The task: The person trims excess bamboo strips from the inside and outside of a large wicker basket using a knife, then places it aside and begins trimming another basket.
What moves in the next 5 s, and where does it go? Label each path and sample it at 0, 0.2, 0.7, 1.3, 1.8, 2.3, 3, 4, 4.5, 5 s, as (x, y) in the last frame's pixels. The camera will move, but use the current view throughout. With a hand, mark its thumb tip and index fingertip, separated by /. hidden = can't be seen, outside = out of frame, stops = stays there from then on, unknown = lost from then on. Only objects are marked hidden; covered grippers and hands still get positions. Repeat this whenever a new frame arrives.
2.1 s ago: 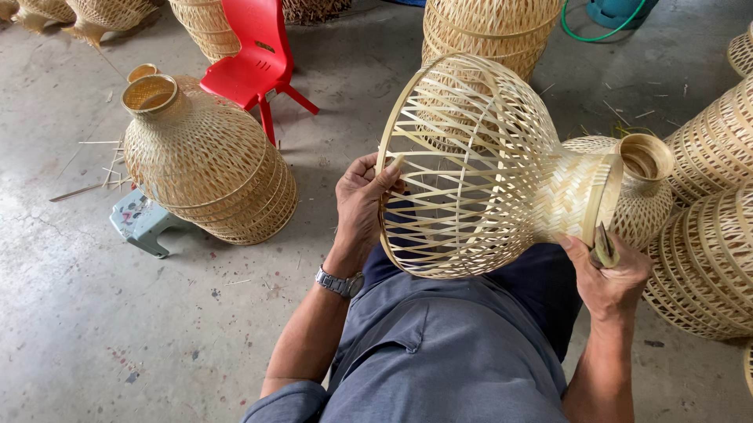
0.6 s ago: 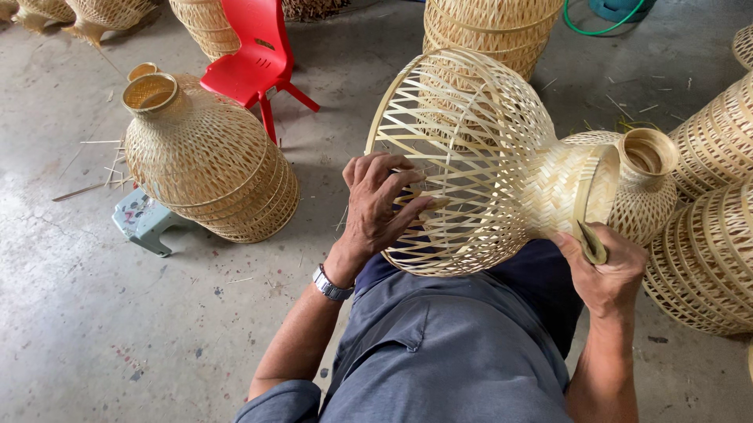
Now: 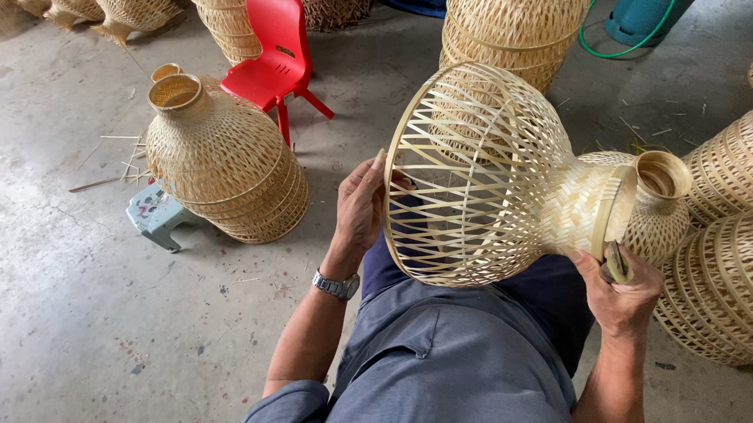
open-weave bamboo basket: (504, 179) (503, 176) (502, 178) (499, 179) (497, 179) (497, 178) (501, 175) (489, 178) stops
wooden-handled knife with green-wrapped blade: (616, 263) (622, 264) (617, 263) (617, 269) (611, 275) (612, 275) (594, 259) (574, 219) (566, 219) (577, 216)
left hand: (375, 162)/(396, 161) (381, 159)/(396, 154) (375, 159)/(387, 161) (371, 152)/(384, 151) (380, 151)/(394, 141) (382, 158)/(393, 140) (395, 154)/(397, 138) (435, 216)/(441, 195) (427, 216)/(433, 198) (409, 214)/(412, 184)
right hand: (575, 251)/(589, 246) (575, 251)/(587, 252) (573, 251)/(588, 246) (571, 255)/(594, 268) (567, 259)/(586, 260) (567, 261)/(586, 251) (565, 262)/(588, 272) (550, 235)/(569, 255) (544, 235)/(565, 259) (550, 235)/(564, 247)

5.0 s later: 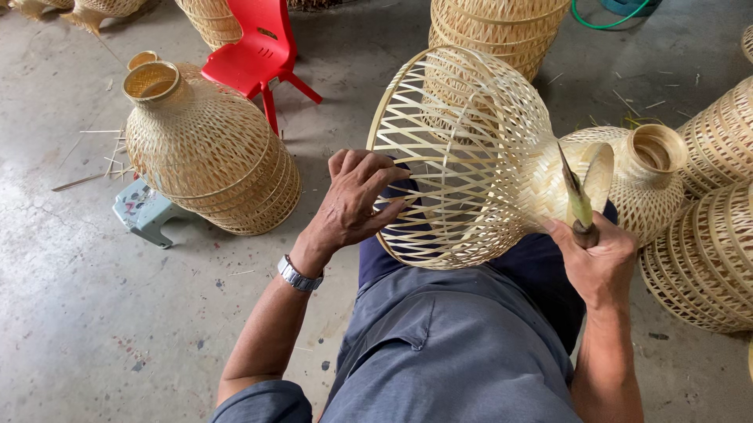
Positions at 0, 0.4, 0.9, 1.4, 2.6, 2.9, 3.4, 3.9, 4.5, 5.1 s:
open-weave bamboo basket: (485, 161) (485, 162) (488, 163) (488, 166) (492, 165) (499, 153) (486, 157) (480, 160) (486, 165) (481, 166)
wooden-handled knife with green-wrapped blade: (576, 200) (580, 205) (577, 211) (576, 209) (589, 222) (633, 218) (600, 235) (586, 224) (605, 213) (603, 225)
left hand: (404, 204)/(406, 173) (402, 208)/(404, 178) (426, 195)/(420, 165) (429, 200)/(429, 175) (377, 172)/(379, 151) (379, 175)/(383, 150) (375, 177)/(379, 159) (365, 180)/(371, 170) (380, 175)/(385, 155) (377, 167)/(383, 162)
right hand: (549, 220)/(564, 232) (548, 223)/(562, 226) (549, 228)/(563, 229) (551, 227)/(565, 236) (557, 236)/(567, 235) (569, 230)/(584, 252) (553, 236)/(560, 232) (547, 233)/(555, 234) (554, 229)/(564, 229) (553, 235)/(562, 231)

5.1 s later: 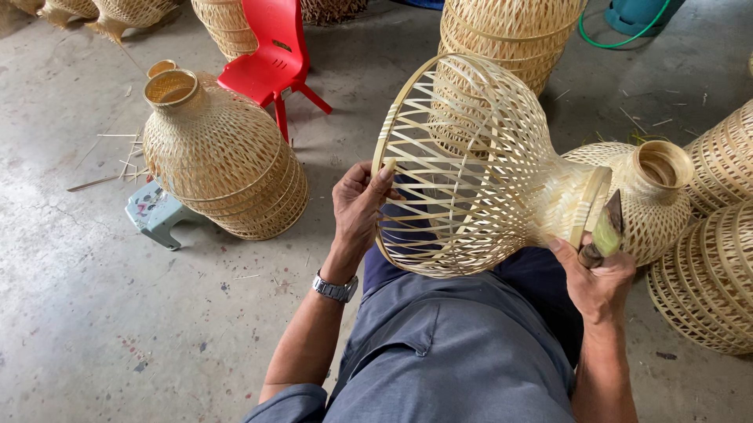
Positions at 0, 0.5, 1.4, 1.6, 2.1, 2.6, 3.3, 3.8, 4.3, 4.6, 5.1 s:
wooden-handled knife with green-wrapped blade: (606, 231) (603, 221) (621, 203) (591, 219) (586, 217) (577, 216) (579, 214) (580, 211) (577, 214) (574, 214) (568, 216)
left hand: (385, 171)/(391, 166) (385, 175)/(390, 168) (375, 180)/(387, 167) (402, 178)/(369, 140) (427, 201)/(412, 177) (430, 205)/(417, 178) (403, 173)/(389, 155) (395, 161)/(389, 153) (436, 189)/(425, 164) (442, 197)/(441, 175) (439, 197)/(425, 172)
right hand: (557, 240)/(566, 236) (558, 245)/(562, 238) (554, 230)/(570, 261) (548, 235)/(553, 249) (544, 236)/(550, 239) (540, 232)/(552, 247) (542, 231)/(554, 246) (541, 232)/(552, 251) (540, 235)/(554, 251) (540, 235)/(553, 247) (537, 235)/(546, 242)

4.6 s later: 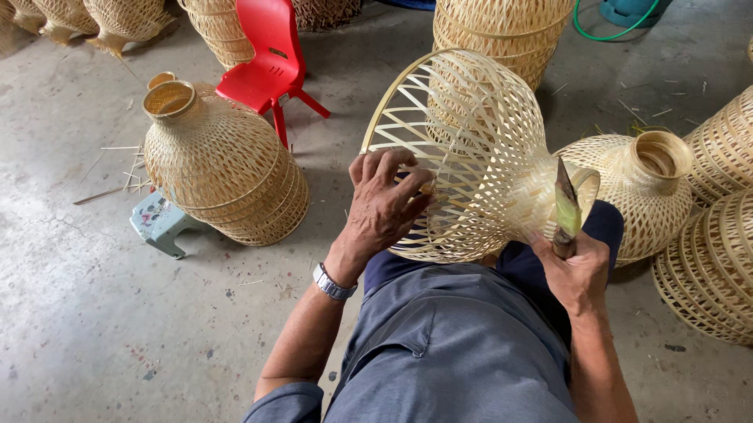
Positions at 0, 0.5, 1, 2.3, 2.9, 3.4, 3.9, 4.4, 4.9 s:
open-weave bamboo basket: (476, 162) (476, 161) (477, 161) (485, 141) (487, 143) (507, 133) (500, 151) (499, 146) (495, 155)
wooden-handled knife with green-wrapped blade: (566, 210) (560, 212) (567, 211) (601, 211) (601, 206) (632, 204) (628, 185) (625, 206) (626, 203)
left hand: (432, 198)/(431, 176) (430, 197)/(415, 173) (405, 188)/(388, 166) (395, 171)/(375, 155) (423, 188)/(369, 146) (399, 180)/(381, 148) (387, 178)/(394, 153) (381, 185)/(384, 156) (387, 183)/(389, 169)
right hand: (533, 232)/(547, 244) (530, 233)/(540, 239) (534, 232)/(541, 238) (546, 223)/(551, 232) (546, 227)/(550, 221) (568, 214)/(576, 247) (565, 212)/(570, 216) (562, 221)/(568, 232) (560, 222)/(566, 230)

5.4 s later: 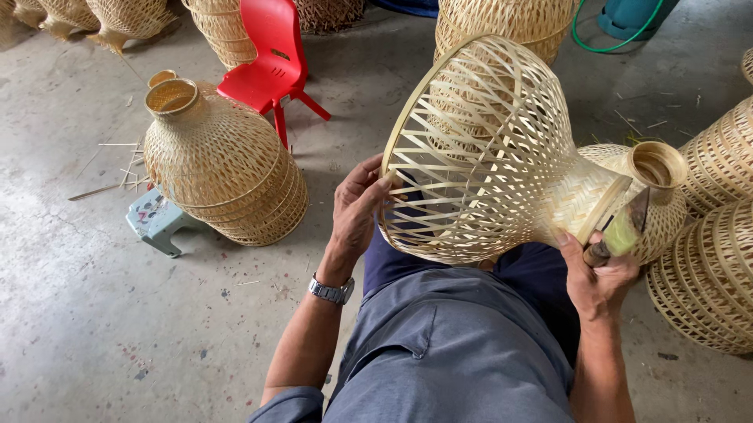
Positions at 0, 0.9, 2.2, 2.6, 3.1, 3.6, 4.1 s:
open-weave bamboo basket: (499, 159) (485, 166) (480, 170) (484, 170) (488, 164) stops
wooden-handled knife with green-wrapped blade: (620, 231) (596, 228) (614, 214) (627, 208) (621, 223) (618, 230) (607, 233)
left hand: (383, 179)/(391, 157) (378, 180)/(384, 169) (391, 189)/(389, 162) (379, 196)/(388, 166) (377, 197)/(384, 165) (373, 196)/(376, 180) (375, 193)/(374, 180)
right hand: (565, 234)/(572, 241) (553, 235)/(557, 232) (550, 235)/(554, 227) (557, 231)/(565, 251) (556, 233)/(562, 246) (556, 232)/(566, 258) (550, 237)/(558, 233)

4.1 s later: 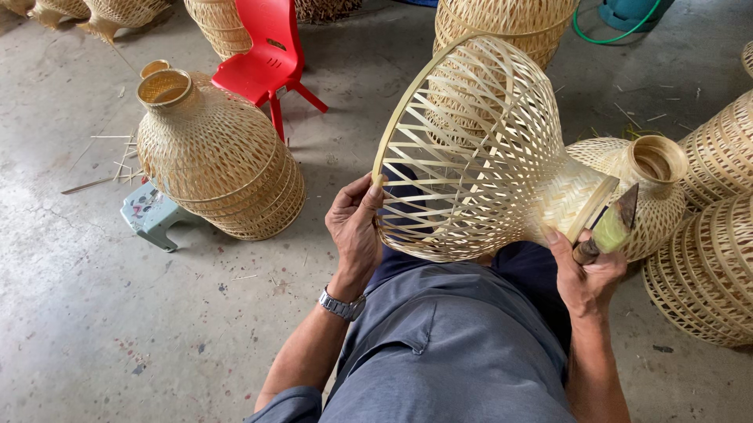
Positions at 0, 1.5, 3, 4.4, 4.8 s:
open-weave bamboo basket: (489, 159) (484, 165) (527, 178) (508, 169) (496, 162)
wooden-handled knife with green-wrapped blade: (609, 229) (606, 210) (453, 161) (674, 162) (677, 182)
left hand: (374, 188)/(373, 175) (383, 161)/(390, 152) (449, 179)/(462, 171) (426, 169)/(429, 157) (405, 163)/(406, 151)
right hand: (552, 232)/(559, 229) (549, 236)/(553, 238) (474, 197)/(482, 188) (610, 209)/(621, 214) (581, 224)/(601, 199)

